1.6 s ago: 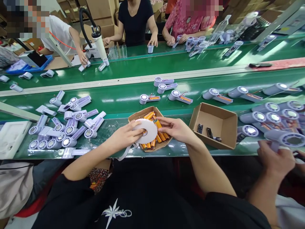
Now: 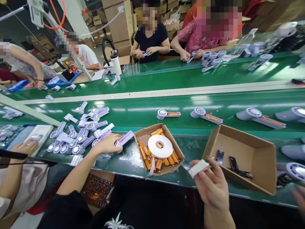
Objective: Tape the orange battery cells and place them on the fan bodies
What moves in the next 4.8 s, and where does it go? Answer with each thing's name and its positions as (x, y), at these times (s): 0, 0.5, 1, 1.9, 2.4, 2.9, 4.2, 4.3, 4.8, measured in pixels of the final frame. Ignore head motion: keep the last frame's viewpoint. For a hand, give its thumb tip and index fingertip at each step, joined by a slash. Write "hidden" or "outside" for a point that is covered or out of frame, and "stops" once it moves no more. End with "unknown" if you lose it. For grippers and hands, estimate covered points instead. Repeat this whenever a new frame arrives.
white tape roll: (160, 146) (160, 146) (160, 146) (160, 146) (160, 146) (160, 146) (160, 146) (160, 146) (146, 140)
orange battery cell: (199, 168) (162, 145) (144, 116) (157, 108) (161, 111) (157, 118) hidden hidden (164, 134)
lilac fan body: (123, 139) (140, 113) (144, 118) (153, 117) (154, 117) (154, 117) (166, 114) (163, 115) (161, 127)
lilac fan body: (158, 114) (113, 144) stops
left hand: (120, 145)/(119, 141) (138, 117)/(140, 115) (143, 120)/(145, 120) (147, 118)/(152, 119) (151, 119)/(152, 119) (157, 113)/(157, 113) (163, 120)/(166, 114) (162, 134)/(167, 126) (139, 148)/(145, 145)
right hand: (201, 169)/(208, 158) (172, 153)/(183, 141) (151, 124)/(153, 114) (156, 114)/(156, 106) (161, 114)/(160, 108) (159, 120)/(157, 117) (164, 118)/(163, 116) (165, 117)/(163, 115) (151, 169)/(153, 171)

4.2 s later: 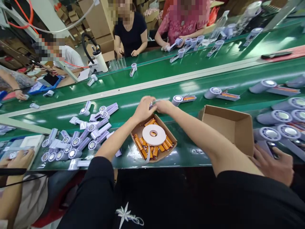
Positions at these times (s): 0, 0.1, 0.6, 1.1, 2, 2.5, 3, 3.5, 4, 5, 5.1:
white tape roll: (154, 134) (154, 134) (138, 133) (135, 136) (130, 140) (128, 140) (136, 147) (140, 142) (153, 148) (149, 143) (149, 143)
orange battery cell: hidden hidden hidden (142, 138) (138, 133) (138, 133) (133, 159) (132, 153) (191, 123) (140, 107) (138, 109)
lilac fan body: (153, 105) (150, 107) (144, 116) (144, 116) (144, 116) (144, 116) (144, 116) (144, 116) (144, 116) hidden hidden
lilac fan body: hidden hidden (102, 122) (102, 122) (102, 122) (102, 122) (102, 122) (102, 122) (102, 122) (135, 113) (134, 114)
left hand: (152, 111)/(154, 105) (152, 124)/(156, 116) (132, 142)/(137, 137) unknown
right hand: (153, 110)/(152, 108) (153, 109)/(152, 107) (146, 158)/(149, 160) (151, 137)/(153, 135) (159, 128)/(157, 126) (185, 136)/(177, 133) (145, 142)/(151, 137) (147, 150)/(148, 136) (191, 122)/(204, 116) (142, 109)/(141, 106) (142, 111)/(140, 108)

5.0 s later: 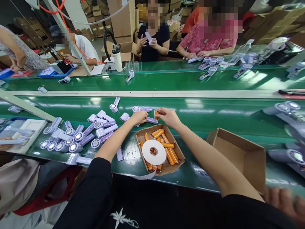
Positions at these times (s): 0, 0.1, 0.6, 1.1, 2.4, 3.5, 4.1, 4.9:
white tape roll: (154, 152) (154, 152) (154, 152) (154, 152) (139, 142) (150, 159) (155, 154) (155, 154)
orange battery cell: (157, 114) (154, 116) (157, 118) hidden (209, 122) stops
orange battery cell: hidden hidden hidden hidden hidden (177, 164) (216, 150) (176, 110)
lilac fan body: (149, 120) (148, 120) (152, 120) (162, 117) (204, 121) stops
lilac fan body: (142, 109) (142, 109) (142, 109) (142, 109) (142, 109) (142, 109) (142, 109) (167, 114)
left hand: (145, 121)/(146, 122) (145, 122)/(146, 122) (150, 116)/(150, 117) (155, 133)/(157, 126) (129, 154)/(140, 148) (146, 171)/(152, 165) (166, 119)/(165, 116) (161, 116)/(162, 116)
right hand: (155, 116)/(154, 113) (153, 117)/(152, 114) (157, 120)/(154, 118) (167, 122)/(162, 119) (161, 144)/(160, 142) (170, 154)/(171, 147) (207, 148)/(213, 141) (172, 114)/(171, 107)

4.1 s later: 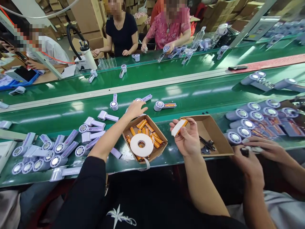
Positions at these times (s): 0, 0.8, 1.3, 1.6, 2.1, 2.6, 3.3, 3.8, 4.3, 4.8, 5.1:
white tape roll: (142, 145) (142, 145) (142, 145) (142, 145) (142, 144) (115, 140) (127, 150) (131, 151) (135, 156) (137, 156) (146, 158)
orange battery cell: (180, 127) (152, 102) (151, 106) (160, 104) (178, 99) stops
orange battery cell: hidden hidden hidden hidden hidden hidden (155, 143) (150, 143) (140, 149) (146, 145) (213, 131)
lilac fan body: (144, 99) (147, 106) (147, 106) (148, 103) (172, 98) stops
left hand: (146, 111)/(145, 108) (142, 108)/(144, 108) (147, 102)/(147, 103) (148, 100)/(149, 100) (139, 160)/(143, 149) (116, 153)/(113, 145) (123, 160)/(125, 154) (127, 160)/(130, 155) (128, 161)/(133, 159) (130, 161)/(139, 160) (138, 167)/(147, 162)
right hand: (180, 127)/(184, 120) (151, 105)/(149, 99) (151, 108)/(148, 104) (148, 109)/(147, 106) (171, 151)/(167, 149) (136, 178)/(143, 179) (155, 137)/(151, 131) (156, 141)/(162, 134) (145, 155)/(149, 149) (146, 151)/(145, 142) (204, 134)/(209, 125)

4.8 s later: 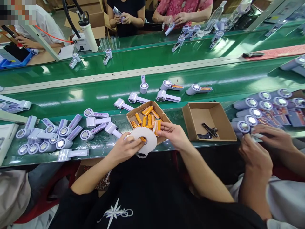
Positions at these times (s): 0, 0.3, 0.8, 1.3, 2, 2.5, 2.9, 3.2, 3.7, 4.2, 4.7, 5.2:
white tape roll: (143, 140) (152, 142) (150, 130) (150, 130) (150, 130) (150, 130) (150, 130) (150, 130) (151, 128) (129, 117) (123, 124) (137, 131)
orange battery cell: (158, 127) (237, 109) (246, 110) (242, 67) (205, 82) (190, 88) (218, 80) stops
lilac fan body: (168, 97) (168, 97) (168, 97) (168, 97) (175, 93) (182, 90) (212, 78) stops
lilac fan body: (138, 99) (138, 99) (138, 99) (138, 99) (138, 99) (138, 99) (152, 97) (163, 105) (171, 111) stops
lilac fan body: (123, 105) (123, 105) (123, 105) (123, 105) (123, 105) (123, 105) (135, 102) (124, 111) (120, 117) stops
left hand: (137, 144)/(146, 143) (145, 150)/(155, 145) (175, 99)/(176, 95) (169, 94)/(169, 95) (176, 86)/(175, 87) (155, 91)/(158, 85) (130, 103)/(135, 98) (121, 116)/(117, 116) (155, 140)/(153, 131) (124, 128)/(131, 120) (121, 138)/(124, 127) (130, 137)/(137, 133)
right hand: (155, 134)/(153, 126) (220, 116)/(225, 108) (217, 123)/(235, 114) (197, 91)/(196, 84) (175, 95)/(174, 93) (183, 94)/(180, 94) (157, 101)/(155, 95) (166, 108)/(166, 112) (169, 129)/(167, 132) (146, 164)/(148, 161) (150, 113)/(145, 111) (157, 111)/(155, 106)

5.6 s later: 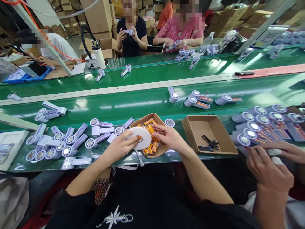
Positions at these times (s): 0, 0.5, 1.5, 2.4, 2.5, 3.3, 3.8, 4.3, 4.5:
white tape roll: (139, 138) (156, 163) (152, 147) stops
orange battery cell: (151, 130) (181, 116) (198, 144) (174, 133) (174, 133) (163, 107) hidden hidden hidden
lilac fan body: (173, 95) (173, 95) (165, 106) (156, 111) (157, 112) (160, 110) (159, 107) (162, 106) (164, 104)
left hand: (131, 143)/(141, 142) (150, 164)/(156, 159) (154, 109)/(158, 109) (155, 111)/(156, 112) (156, 110)/(156, 112) (160, 104)/(161, 106) (161, 101)/(162, 104) (165, 104)/(164, 98) (155, 142)/(158, 137)
right hand: (151, 134)/(148, 127) (176, 119)/(175, 116) (195, 146)/(199, 139) (173, 135)/(175, 127) (172, 135)/(174, 126) (162, 109)/(160, 107) (161, 112)/(160, 109) (165, 111)/(162, 109) (168, 109)/(167, 108)

